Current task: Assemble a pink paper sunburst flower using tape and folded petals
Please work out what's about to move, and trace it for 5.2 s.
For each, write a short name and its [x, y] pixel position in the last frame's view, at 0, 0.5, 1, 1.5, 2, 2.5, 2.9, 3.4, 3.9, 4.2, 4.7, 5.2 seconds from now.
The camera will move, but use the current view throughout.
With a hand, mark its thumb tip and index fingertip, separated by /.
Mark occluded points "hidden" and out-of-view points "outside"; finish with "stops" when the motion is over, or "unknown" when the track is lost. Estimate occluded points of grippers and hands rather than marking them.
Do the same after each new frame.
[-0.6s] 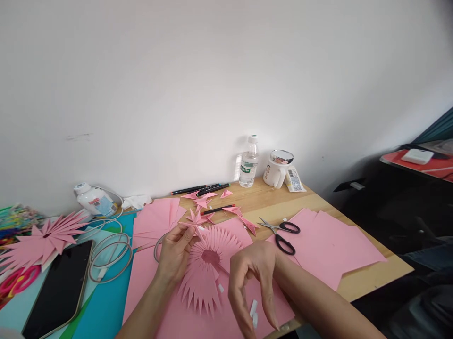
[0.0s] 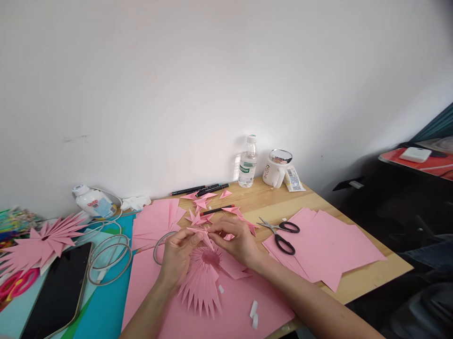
right hand: [211, 233]/[207, 235] [215, 233]/[207, 237] [214, 234]/[209, 240] stops

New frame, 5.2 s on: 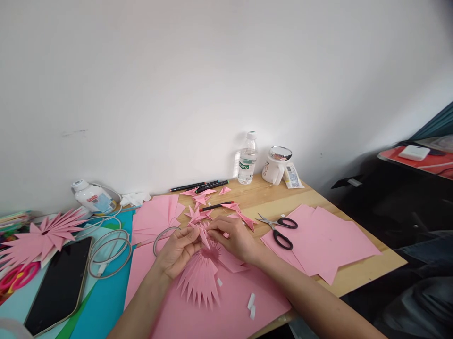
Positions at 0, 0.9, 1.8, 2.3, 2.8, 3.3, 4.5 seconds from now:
pink folded paper petal cluster: [202, 234] [202, 233] [190, 225] [201, 231] [198, 227] stops
pink folded paper petal: [232, 207] [232, 207] [232, 207] [232, 207] [232, 207] [230, 207] [210, 214]
left hand: [202, 229]/[200, 234] [201, 229]/[201, 235] [189, 222]/[187, 223] [204, 233]/[203, 232] [201, 229]/[199, 227] stops
right hand: [210, 231]/[207, 236] [211, 229]/[209, 238] [257, 282]/[241, 268] [204, 236]/[210, 233] [210, 236]/[207, 232] [230, 208]/[231, 207] [217, 218]/[217, 220]

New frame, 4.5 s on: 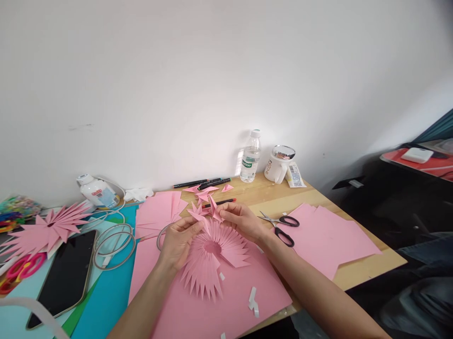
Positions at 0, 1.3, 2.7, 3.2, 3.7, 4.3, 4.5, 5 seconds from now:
pink folded paper petal: [214, 209] [211, 216] [206, 215] [206, 214] [207, 216] [208, 216] [209, 218] hidden
left hand: [206, 224]/[202, 219] [208, 225]/[204, 223] [208, 225]/[203, 220] [207, 225]/[203, 220] [208, 227]/[206, 225] stops
right hand: [221, 213]/[221, 215] [211, 227]/[208, 221] [209, 228]/[204, 224] [208, 230]/[203, 214] [211, 222]/[203, 221] stops

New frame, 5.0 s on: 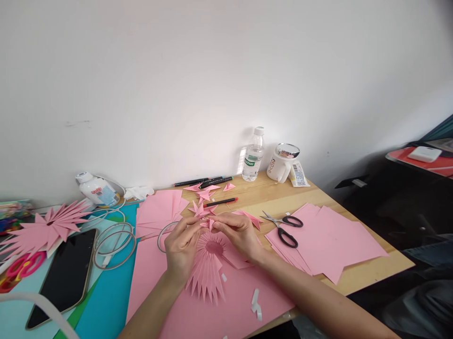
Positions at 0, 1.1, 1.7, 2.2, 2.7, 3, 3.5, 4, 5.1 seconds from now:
left hand: [205, 227]/[211, 227] [201, 231]/[212, 227] [203, 228]/[211, 227] [205, 223]/[202, 222] [199, 216]/[195, 210] [198, 215]/[193, 212] [196, 216]/[194, 214] [197, 217]/[194, 214] [201, 220]/[190, 219]
right hand: [214, 224]/[206, 218] [215, 228]/[206, 218] [212, 224]/[203, 220] [208, 229]/[202, 220] [210, 226]/[204, 217] [210, 229]/[203, 218] [211, 226]/[206, 218] [210, 226]/[205, 221] [210, 229]/[215, 234]

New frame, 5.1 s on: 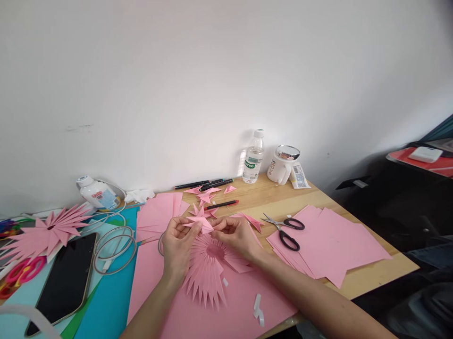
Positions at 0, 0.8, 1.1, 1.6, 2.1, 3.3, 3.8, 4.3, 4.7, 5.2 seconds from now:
pink folded paper petal cluster: [202, 224] [202, 225] [201, 228] [206, 225] [204, 226] [175, 213] [169, 218] [163, 217] [154, 224] [166, 224]
pink folded paper petal: [253, 222] [253, 222] [253, 222] [253, 222] [253, 222] [245, 215] [228, 207] hidden hidden hidden
roll of white double-sided tape: [167, 241] [167, 241] [167, 241] [167, 241] [167, 241] [181, 237] [180, 242] [177, 241] [173, 230] [182, 225]
left hand: [202, 223]/[191, 222] [206, 224]/[204, 223] [209, 229]/[203, 225] [213, 234]/[194, 210] [211, 227]/[209, 242] [188, 215]/[187, 223] [174, 213]/[173, 223] [169, 215]/[170, 214] [166, 221]/[166, 217] [178, 223]/[179, 230]
right hand: [211, 233]/[216, 237] [212, 230]/[211, 233] [213, 231]/[216, 238] [221, 229]/[217, 230] [214, 230]/[215, 221] [247, 212]/[247, 213] [238, 196]/[236, 197] [192, 248]/[184, 242] [182, 235]/[177, 230] [181, 235]/[187, 209]

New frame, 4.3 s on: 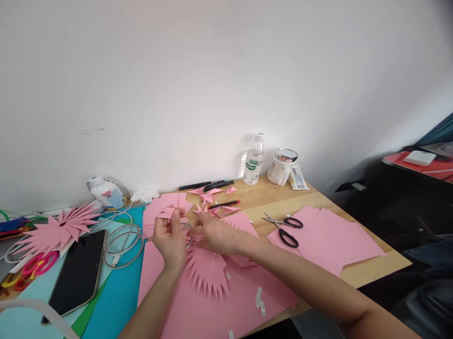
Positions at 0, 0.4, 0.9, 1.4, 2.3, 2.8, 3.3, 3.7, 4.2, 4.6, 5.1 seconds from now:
pink folded paper petal cluster: [171, 213] [163, 219] [174, 220] [166, 218] [153, 218] [155, 217] [165, 214] [170, 212] [173, 212] [182, 216] [188, 215]
roll of white double-sided tape: [184, 235] [180, 225] [189, 220] [186, 227] [183, 223] [182, 220] [187, 217] [190, 217] [192, 216] [196, 214] [200, 226]
black-handled scissors: [283, 227] [283, 227] [283, 227] [283, 227] [282, 221] [276, 202] [215, 220] [212, 220] [217, 218] [216, 221] [222, 221]
left hand: [177, 211]/[177, 211] [174, 216]/[174, 213] [185, 219]/[185, 226] [177, 215]/[177, 227] [166, 212]/[167, 219] [167, 208]/[169, 212] [175, 209]/[179, 219] [180, 212]/[186, 219] [184, 213]/[189, 218] [198, 216]/[194, 214] [204, 222]/[204, 213]
right hand: [197, 243]/[189, 239] [188, 231]/[183, 227] [188, 229]/[193, 206] [205, 235]/[187, 222] [289, 224]/[279, 218] [283, 197]/[269, 192] [222, 230]/[217, 225] [220, 227]/[214, 225] [219, 225]/[222, 226] [224, 228]/[209, 221] [231, 223]/[213, 218]

